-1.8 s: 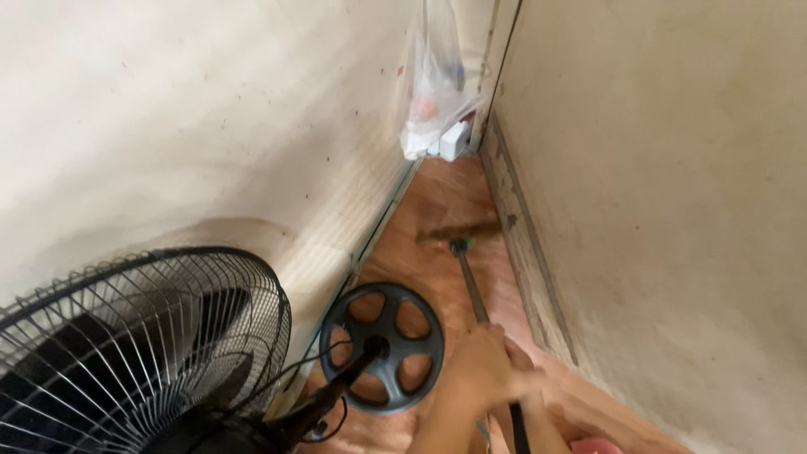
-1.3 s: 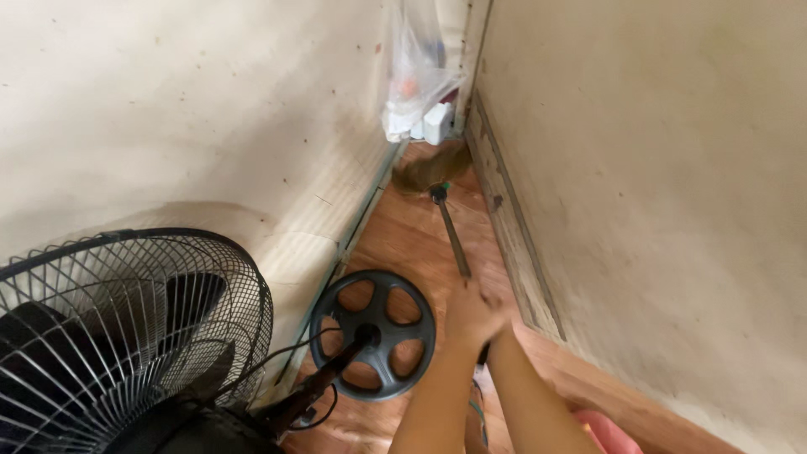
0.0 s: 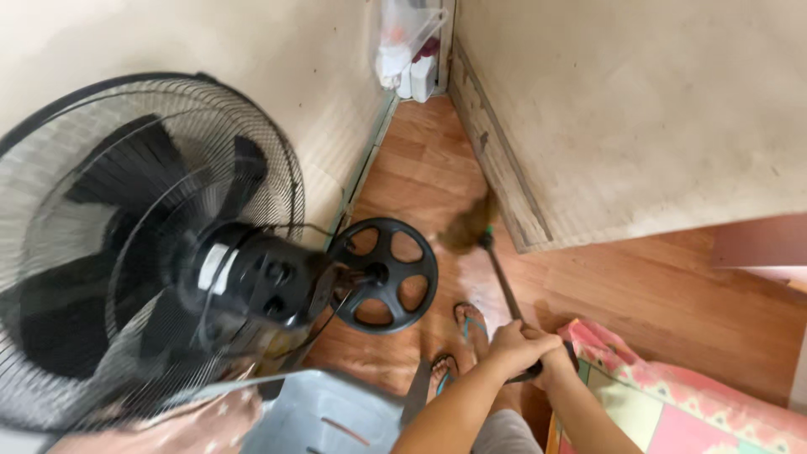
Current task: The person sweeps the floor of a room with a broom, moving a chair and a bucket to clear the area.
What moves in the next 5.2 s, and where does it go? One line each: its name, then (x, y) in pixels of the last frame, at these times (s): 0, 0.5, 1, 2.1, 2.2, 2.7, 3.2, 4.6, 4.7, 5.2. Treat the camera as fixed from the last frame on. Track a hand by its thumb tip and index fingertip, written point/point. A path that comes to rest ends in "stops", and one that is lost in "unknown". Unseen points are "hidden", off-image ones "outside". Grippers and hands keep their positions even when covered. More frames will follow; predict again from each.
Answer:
grass broom with dark handle: (497, 269) (421, 228) (549, 308) (560, 344) (577, 337) (537, 289) (479, 260) (486, 256) (522, 314) (599, 344)
wooden door with peeling cream paint: (630, 88) (630, 88) (630, 88) (630, 88) (630, 88) (630, 88) (630, 88) (630, 88) (630, 88) (577, 102)
left hand: (556, 339)/(522, 328) (498, 315)/(459, 293) (619, 390)/(598, 380) (665, 371)/(649, 376) (664, 377)/(647, 380) (675, 408)/(613, 365) (537, 321)/(515, 301) (526, 307)/(505, 277) (577, 273)/(541, 226) (790, 247)/(772, 234)
right hand: (514, 315)/(496, 316) (489, 320)/(474, 312) (575, 377)/(569, 360) (618, 361)/(606, 348) (610, 367)/(598, 354) (596, 374)/(585, 370) (503, 299)/(501, 305) (527, 319)/(520, 326) (545, 342)/(539, 349) (655, 380)/(649, 375)

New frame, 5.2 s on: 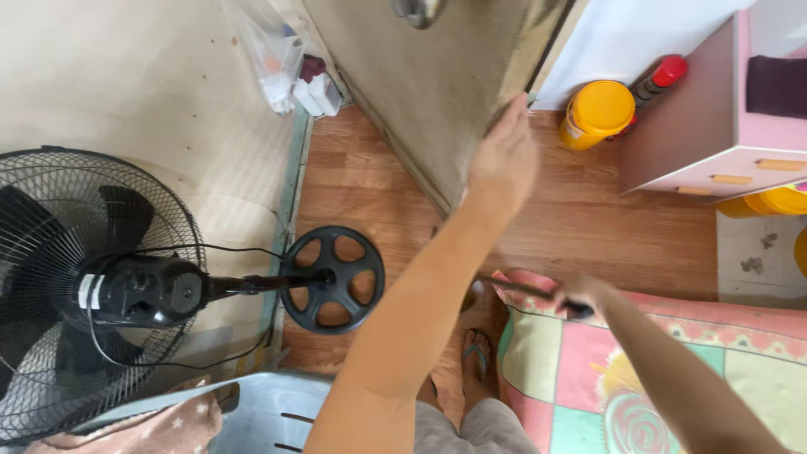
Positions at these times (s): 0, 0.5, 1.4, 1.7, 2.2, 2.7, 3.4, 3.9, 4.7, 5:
grass broom with dark handle: (502, 284) (513, 249) (491, 241) (493, 209) (535, 133) (543, 61) (471, 33) (470, 54) (546, 73) (532, 75)
wooden door with peeling cream paint: (441, 82) (338, 67) (217, 133) (192, 114) outside stops
oval black-and-white patterned mat with blue trim: hidden (439, 129) (439, 129) (439, 129) (439, 129) (439, 129) (441, 141) (441, 143) (437, 18) (423, 0)
left hand: (531, 158)/(525, 152) (406, 193)/(418, 171) (305, 197)/(271, 207) (335, 237)/(323, 259) (414, 173)/(412, 182) (433, 149)/(431, 155) (410, 159)/(395, 163) (405, 151)/(391, 153) (437, 26)/(432, 36) (426, 8)/(419, 18)
right hand: (549, 302)/(547, 299) (543, 256)/(547, 254) (534, 250)/(538, 249) (524, 230)/(529, 231) (618, 139)/(591, 135) (565, 38)/(567, 47) outside outside (559, 85)/(567, 86) (557, 80)/(559, 86)

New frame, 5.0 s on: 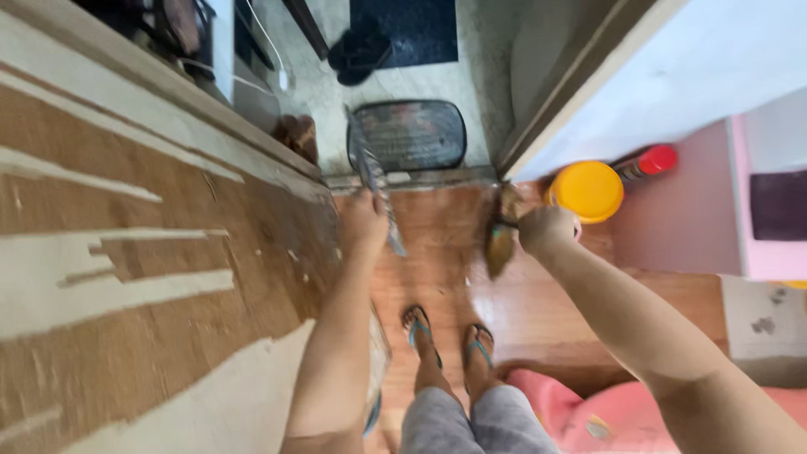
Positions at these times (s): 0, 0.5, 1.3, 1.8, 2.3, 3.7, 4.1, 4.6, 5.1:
grass broom with dark handle: (508, 223) (546, 233) (477, 265) (473, 152) (484, 106) (430, 229) (430, 211) (450, 322) (391, 215)
oval black-and-white patterned mat with blue trim: (375, 183) (375, 211) (347, 227) (362, 212) (384, 167) (366, 182) (340, 166) (309, 198) (322, 241)
left hand: (380, 194)/(374, 199) (366, 217)/(365, 207) (343, 240)/(344, 231) (357, 225)/(355, 216) (379, 191)/(373, 176) (360, 225)/(345, 201) (332, 215)/(315, 191) (300, 242)/(278, 220) (313, 279)/(307, 275)
right hand: (537, 234)/(540, 234) (633, 254)/(632, 259) (508, 288)/(514, 289) (494, 191)/(501, 196) (522, 154)/(517, 151) (460, 232)/(469, 229) (492, 282)/(505, 288) (465, 294)/(473, 295) (429, 175)/(424, 199)

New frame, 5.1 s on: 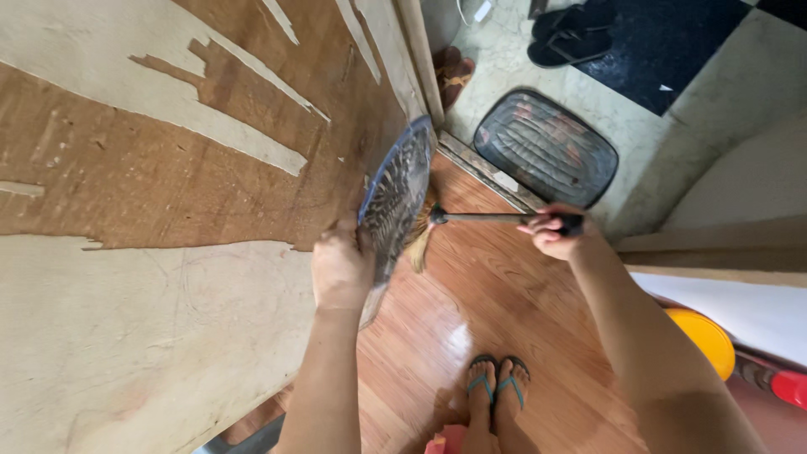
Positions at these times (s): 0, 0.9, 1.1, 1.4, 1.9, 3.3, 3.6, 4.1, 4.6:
grass broom with dark handle: (474, 217) (438, 397) (473, 361) (547, 211) (498, 361) (571, 335) (594, 451) (560, 286) (458, 301)
oval black-and-white patterned mat with blue trim: (397, 202) (415, 194) (413, 204) (424, 212) (431, 211) (429, 183) (427, 195) (439, 202) (428, 152)
left hand: (361, 228)/(358, 218) (381, 218)/(378, 199) (376, 221)/(372, 209) (390, 226)/(386, 218) (399, 220)/(392, 214) (424, 204)/(405, 148) (421, 212)/(420, 155) (433, 223)/(436, 167) (416, 211)/(421, 148)
right hand: (544, 210)/(518, 227) (471, 451)/outside (498, 385)/(510, 391) (542, 294)/(554, 300) (574, 410)/(587, 422) outside outside (575, 342)/(577, 347) (514, 394)/(501, 386)

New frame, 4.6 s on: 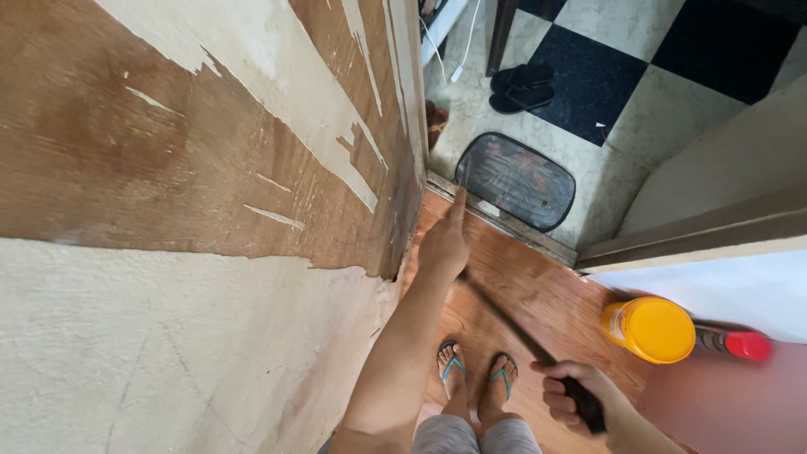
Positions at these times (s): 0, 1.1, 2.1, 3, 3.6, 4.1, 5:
grass broom with dark handle: (492, 305) (528, 308) (614, 266) (585, 189) (568, 187) (559, 164) (633, 241)
oval black-and-white patterned mat with blue trim: (464, 189) (455, 239) (511, 168) (511, 89) (544, 75) (525, 85) (499, 235)
left hand: (458, 234)/(458, 187) (456, 253)/(451, 207) (510, 170)/(505, 155) (547, 87)/(550, 83) (557, 70)/(557, 69) (562, 90)/(561, 85) (517, 207)/(511, 197)
right hand: (552, 371)/(538, 368) (576, 333)/(574, 340) (661, 359)/(651, 356) (605, 293)/(608, 301) (569, 283)/(566, 285) (568, 287)/(564, 283) (651, 349)/(647, 343)

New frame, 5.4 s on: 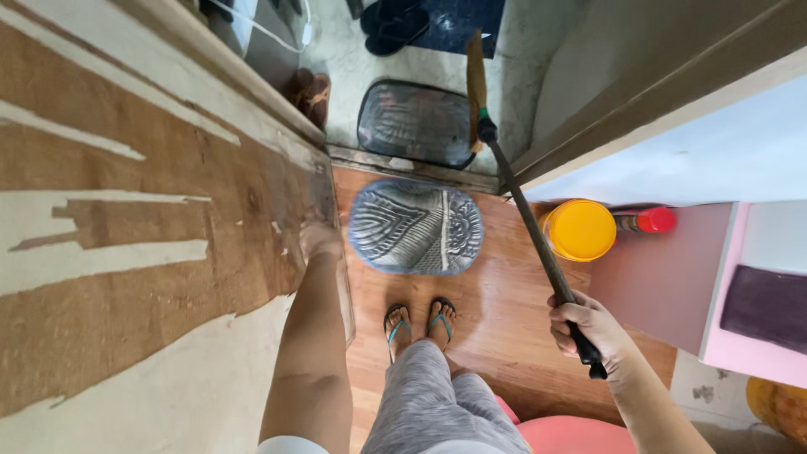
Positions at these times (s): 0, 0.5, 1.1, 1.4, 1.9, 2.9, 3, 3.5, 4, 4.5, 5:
grass broom with dark handle: (520, 198) (488, 187) (484, 198) (489, 180) (445, 271) (389, 284) (387, 269) (374, 200) (389, 209) (453, 207) (520, 356)
left hand: (338, 215)/(313, 211) (392, 141)/(391, 146) (395, 180)/(376, 144) (390, 179)/(375, 152) (371, 202)/(353, 143) (322, 219)/(313, 204) (320, 218)/(305, 195) (331, 240)/(316, 220) (344, 217)/(339, 199) (408, 208)/(406, 200) (423, 196)/(422, 164)
right hand: (557, 314)/(553, 306) (541, 294)/(535, 287) (533, 293)/(528, 287) (547, 272)/(535, 268) (515, 341)/(503, 337) (444, 313)/(445, 314) (439, 271)/(437, 287) (401, 259)/(396, 254) (428, 295)/(425, 285) (479, 306)/(468, 291) outside/(492, 442)

